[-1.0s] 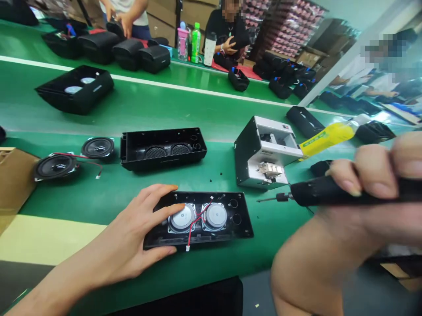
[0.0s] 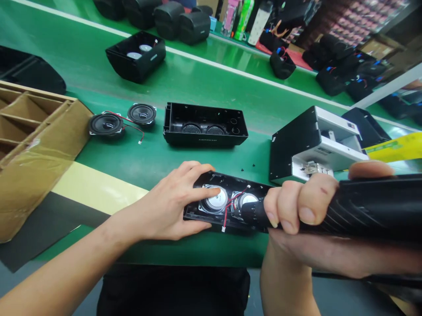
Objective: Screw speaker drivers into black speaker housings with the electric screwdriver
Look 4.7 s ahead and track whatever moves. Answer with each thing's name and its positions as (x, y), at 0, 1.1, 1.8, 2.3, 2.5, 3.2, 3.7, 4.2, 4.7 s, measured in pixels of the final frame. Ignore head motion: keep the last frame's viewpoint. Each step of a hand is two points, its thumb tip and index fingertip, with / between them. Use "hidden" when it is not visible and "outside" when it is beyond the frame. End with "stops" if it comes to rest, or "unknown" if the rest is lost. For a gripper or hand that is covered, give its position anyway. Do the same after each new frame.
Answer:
black electric screwdriver with yellow cord: (353, 207) (353, 253) hidden outside outside outside hidden (285, 188) (270, 191)
black speaker housing: (228, 204) (228, 207) (230, 207) (225, 206) (224, 206) (227, 205) (222, 202) (217, 201) (215, 200)

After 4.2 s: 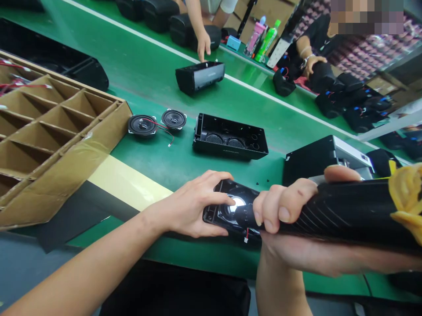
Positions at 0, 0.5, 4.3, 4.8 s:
black electric screwdriver with yellow cord: (343, 211) (332, 212) hidden hidden
black speaker housing: (241, 211) (237, 209) (236, 50) (228, 29)
black speaker housing: (230, 138) (230, 138) (230, 138) (240, 163)
left hand: (227, 235)/(237, 210) (227, 235)/(237, 210) (219, 92)/(213, 78) (228, 174)/(237, 177)

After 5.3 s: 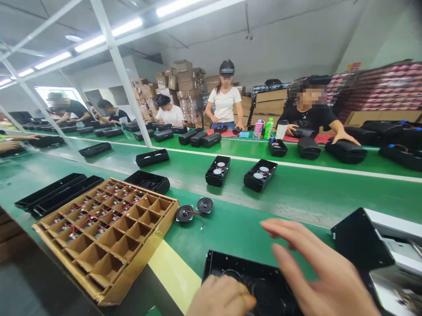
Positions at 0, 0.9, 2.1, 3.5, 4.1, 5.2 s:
round speaker driver with wire: (185, 213) (196, 217) (204, 228) (236, 284) (232, 288) (238, 287)
round speaker driver with wire: (205, 205) (232, 207) (259, 217) (278, 296) (269, 298) (269, 294)
left hand: (248, 302)/(248, 299) (203, 220)/(200, 218) (207, 233)/(207, 223) (230, 293)/(245, 278) (221, 294)/(239, 282) (235, 291)/(238, 282)
right hand: (273, 249)/(262, 231) (225, 210)/(225, 207) (257, 215)/(259, 213) outside/(272, 275) outside/(263, 286) (276, 309)/(266, 285)

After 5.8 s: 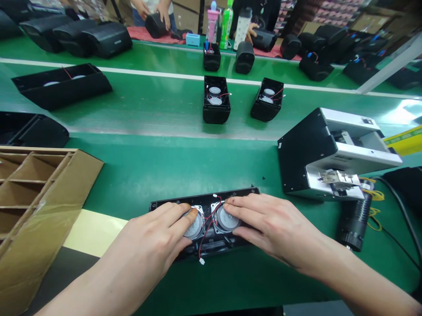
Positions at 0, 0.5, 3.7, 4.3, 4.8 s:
black electric screwdriver with yellow cord: (356, 218) (356, 218) outside outside (390, 145)
black speaker housing: (208, 224) (208, 224) hidden (223, 230) (226, 230)
round speaker driver with wire: (193, 224) (192, 224) (215, 222) stops
round speaker driver with wire: (226, 218) (225, 217) (249, 228) stops
left hand: (191, 229)/(196, 218) (182, 235)/(197, 218) unknown

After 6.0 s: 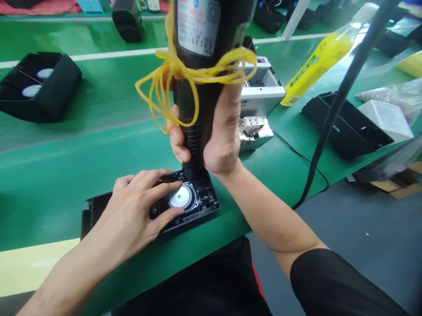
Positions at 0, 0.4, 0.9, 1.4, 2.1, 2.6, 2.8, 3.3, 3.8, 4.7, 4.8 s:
black electric screwdriver with yellow cord: (198, 83) (181, 82) hidden hidden hidden hidden hidden hidden (66, 100) hidden hidden
black speaker housing: (153, 207) (153, 207) (152, 211) (151, 211) (154, 210) (163, 207) (164, 207) (162, 207) (163, 207) (162, 210) (160, 210)
left hand: (182, 205)/(181, 186) (179, 203)/(182, 187) (178, 204)/(182, 185) (163, 228)/(174, 200) (153, 224)/(172, 201) (163, 233)/(172, 200) (163, 233)/(172, 198) (164, 233)/(172, 196) (164, 233)/(172, 196) (166, 233)/(173, 199) (165, 231)/(172, 202)
right hand: (247, 47)/(176, 114) (223, 72)/(169, 120) unknown

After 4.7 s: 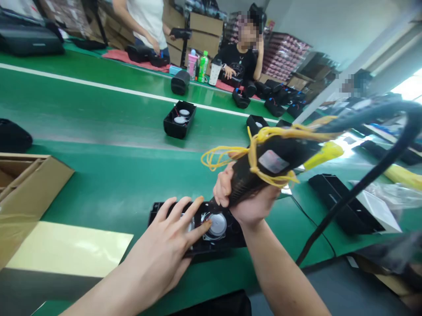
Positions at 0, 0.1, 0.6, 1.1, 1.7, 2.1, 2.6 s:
black electric screwdriver with yellow cord: (260, 169) (324, 170) (382, 155) (384, 172) (382, 155) (388, 165) (391, 197)
black speaker housing: (198, 230) (196, 229) (208, 232) (208, 234) (207, 233) (207, 232) (210, 233)
left hand: (193, 255)/(212, 223) (192, 252)/(211, 225) (195, 242)/(223, 225) (184, 232)/(196, 219) (187, 235)/(198, 222) (185, 233)/(197, 218) (184, 236)/(196, 219)
right hand: (304, 177)/(232, 167) (387, 180)/(279, 167) outside/(348, 152) outside/(342, 170) outside/(347, 152) outside/(353, 154) unknown

